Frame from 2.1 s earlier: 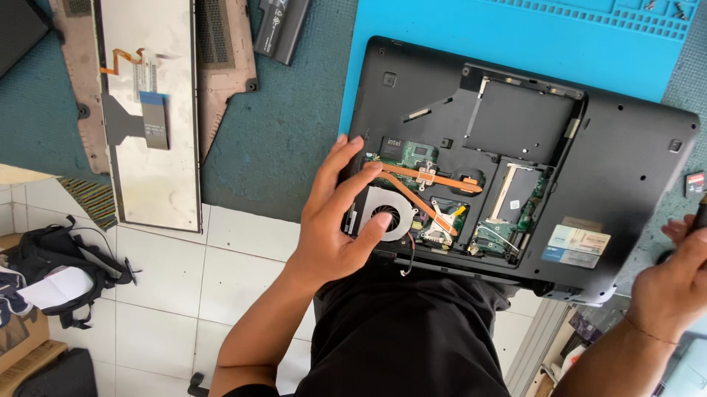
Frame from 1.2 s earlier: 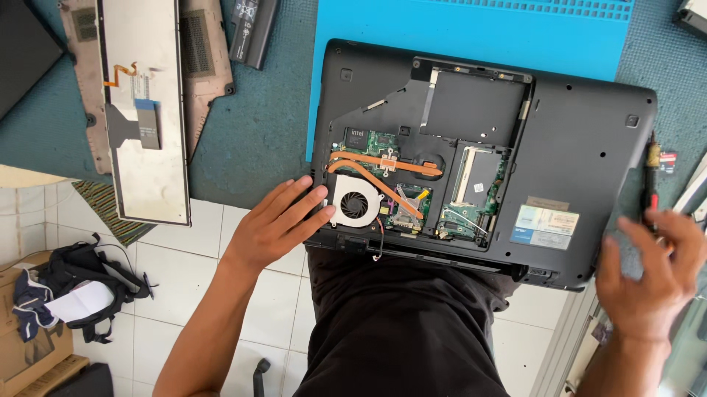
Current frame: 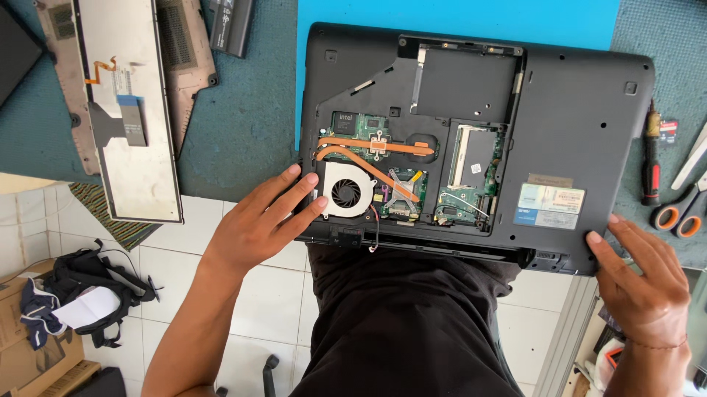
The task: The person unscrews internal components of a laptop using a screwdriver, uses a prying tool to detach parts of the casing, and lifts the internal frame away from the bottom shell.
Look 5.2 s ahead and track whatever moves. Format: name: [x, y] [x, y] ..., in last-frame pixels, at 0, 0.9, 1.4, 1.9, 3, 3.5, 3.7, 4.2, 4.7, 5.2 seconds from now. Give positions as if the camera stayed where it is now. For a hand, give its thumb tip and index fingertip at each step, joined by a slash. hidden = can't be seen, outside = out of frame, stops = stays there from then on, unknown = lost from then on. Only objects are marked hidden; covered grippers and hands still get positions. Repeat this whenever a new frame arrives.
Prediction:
black and red screwdriver: [652, 152] [652, 152] [652, 152] [652, 152] [652, 152] [652, 152] [652, 152] [663, 151] [487, 176] [430, 182]
left hand: [306, 200]/[324, 200] [303, 200]/[323, 198] [291, 206]/[314, 167] [290, 212]/[310, 161] [356, 176]/[352, 141] [355, 122]/[329, 60] [361, 122]/[336, 53] [362, 118]/[335, 53] [353, 120]/[331, 53] [386, 187]/[392, 167]
right hand: [618, 242]/[590, 241] [543, 220]/[556, 201] [457, 185]/[461, 180] [466, 181]/[460, 189] [453, 185]/[452, 179] [482, 173]/[491, 165] [542, 166]/[556, 157] [655, 166]/[672, 159] [488, 175]/[498, 169] [441, 183]/[446, 178]

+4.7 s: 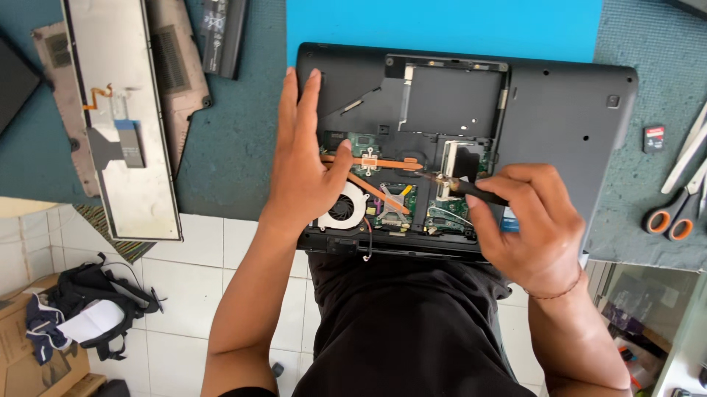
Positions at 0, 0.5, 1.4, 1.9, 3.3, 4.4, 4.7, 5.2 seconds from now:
black and red screwdriver: [473, 191] [417, 199] [406, 216] [409, 220] [422, 221] [406, 234] [408, 236] [425, 236]
left hand: [341, 139]/[316, 77] [373, 207]/[378, 188] [371, 224]/[369, 211] [370, 229]/[378, 224] [347, 214]/[359, 211] [344, 231]/[348, 226] [354, 236]/[349, 229] [367, 259]/[360, 211]
right hand: [474, 190]/[483, 184] [429, 199]/[433, 194] [418, 208]/[418, 214] [428, 207]/[423, 221] [433, 228]/[439, 215] [419, 240]/[424, 230] [423, 240]/[425, 235] [437, 239]/[451, 217]

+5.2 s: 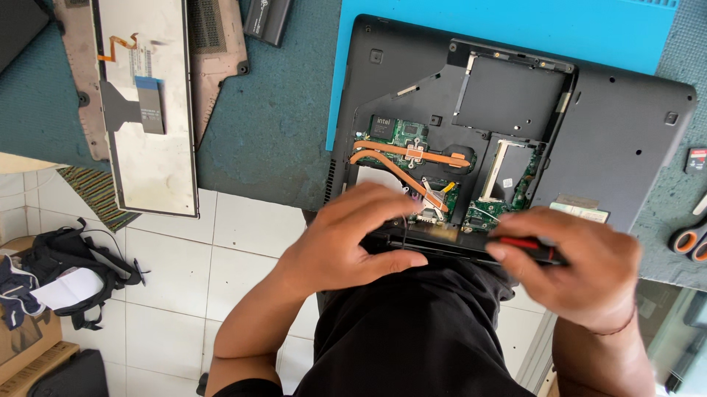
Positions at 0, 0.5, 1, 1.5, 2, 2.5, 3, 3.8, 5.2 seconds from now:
black and red screwdriver: [477, 239] [466, 176] [438, 171] [413, 169] [414, 168] [407, 170] [422, 161] hidden hidden
left hand: [422, 259]/[420, 208] [402, 182]/[395, 166] [402, 186]/[395, 169] [398, 187]/[399, 165] [399, 185]/[397, 165] [405, 186]/[399, 170] [407, 186]/[399, 164] [408, 174]/[397, 169] [417, 192]/[396, 174]
right hand: [488, 243]/[507, 222] [460, 182]/[500, 153] [424, 183]/[445, 152] [412, 182]/[413, 155] [431, 176]/[411, 153] [442, 182]/[421, 187] [403, 174]/[410, 146] [411, 173]/[371, 197] [422, 166]/[431, 179]

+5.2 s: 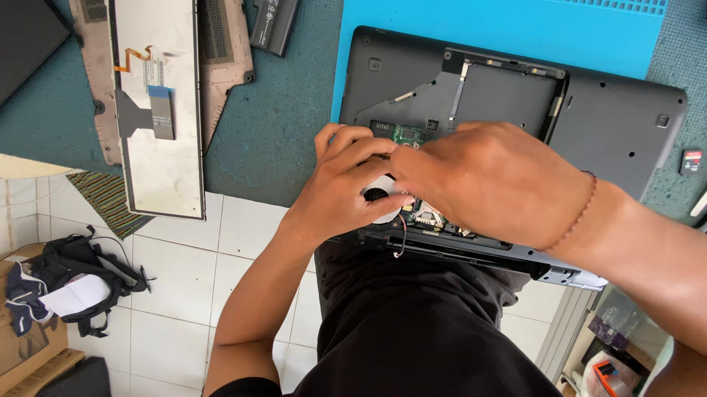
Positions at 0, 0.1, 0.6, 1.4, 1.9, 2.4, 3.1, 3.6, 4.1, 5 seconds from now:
left hand: [415, 193]/[394, 175] [414, 194]/[398, 176] [406, 186]/[397, 176] [408, 209]/[401, 161] [406, 216]/[399, 162] [405, 213]/[395, 180] [411, 205]/[399, 171] [412, 205]/[396, 177] [413, 207]/[400, 174] [407, 204]/[399, 168]
right hand: [418, 166]/[426, 178] [397, 165]/[435, 156] [390, 181]/[437, 169] [459, 170]/[443, 175] [460, 167]/[417, 166] [414, 177]/[443, 159] [418, 182]/[424, 176] [423, 183]/[445, 174] [417, 176]/[434, 159] [408, 169]/[399, 183]

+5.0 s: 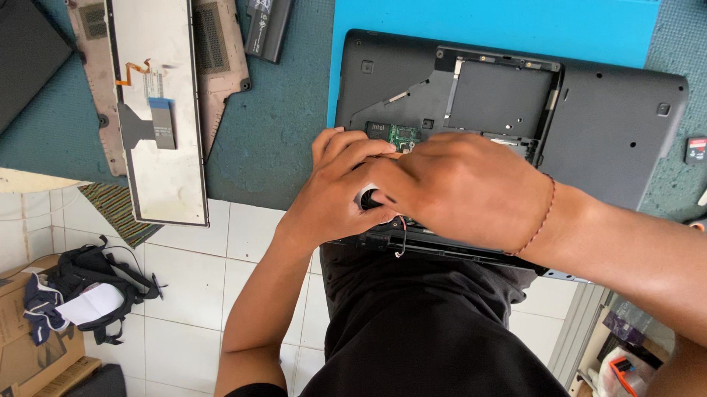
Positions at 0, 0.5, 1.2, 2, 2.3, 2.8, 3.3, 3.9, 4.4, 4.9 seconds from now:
black and red screwdriver: hidden hidden [417, 144] [405, 151] [402, 151] [397, 150] hidden hidden hidden hidden
left hand: [403, 204]/[394, 168] [400, 188]/[385, 177] [408, 205]/[395, 176] [409, 203]/[393, 174] [406, 203]/[390, 172] [407, 204]/[397, 166] [406, 204]/[389, 172] [405, 201]/[380, 184] [398, 201]/[393, 167] [405, 197]/[396, 182]
right hand: [401, 169]/[393, 184] [402, 185]/[383, 191] [415, 156]/[410, 141] [401, 164]/[395, 154] [389, 171]/[405, 170] [379, 152]/[402, 143] [432, 168]/[416, 163] [388, 168]/[420, 171] [395, 197]/[396, 166] [426, 175]/[421, 163]

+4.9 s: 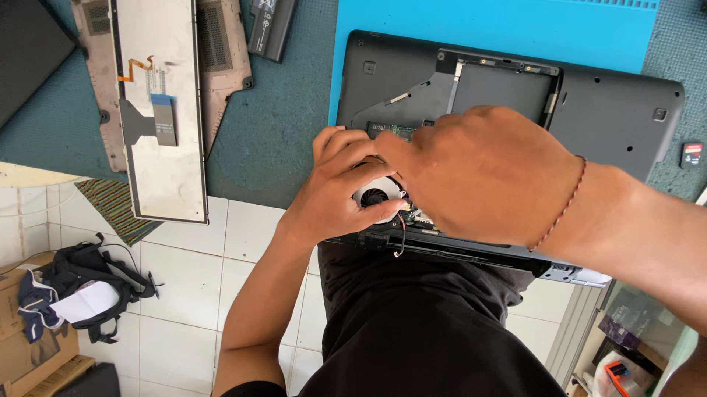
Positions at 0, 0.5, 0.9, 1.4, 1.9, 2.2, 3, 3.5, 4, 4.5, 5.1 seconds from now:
black and red screwdriver: hidden hidden hidden [417, 163] [425, 162] [440, 158] [445, 159] [442, 163] [445, 159] [526, 172] [558, 205]
left hand: [406, 196]/[398, 181] [407, 199]/[398, 169] [407, 197]/[397, 169] [409, 199]/[396, 176] [409, 199]/[399, 174] [409, 199]/[398, 177] [413, 202]/[397, 179] [414, 202]/[397, 179] [415, 203]/[396, 179] [409, 193]/[395, 177] [403, 195]/[400, 158]
right hand: [428, 174]/[423, 163] [441, 185]/[412, 177] [439, 185]/[417, 177] [410, 177]/[439, 155] [408, 166]/[450, 155] [423, 160]/[455, 150] [437, 163]/[453, 150] [431, 166]/[450, 160] [439, 163]/[453, 152] [561, 165]/[574, 152] [594, 199]/[591, 195]

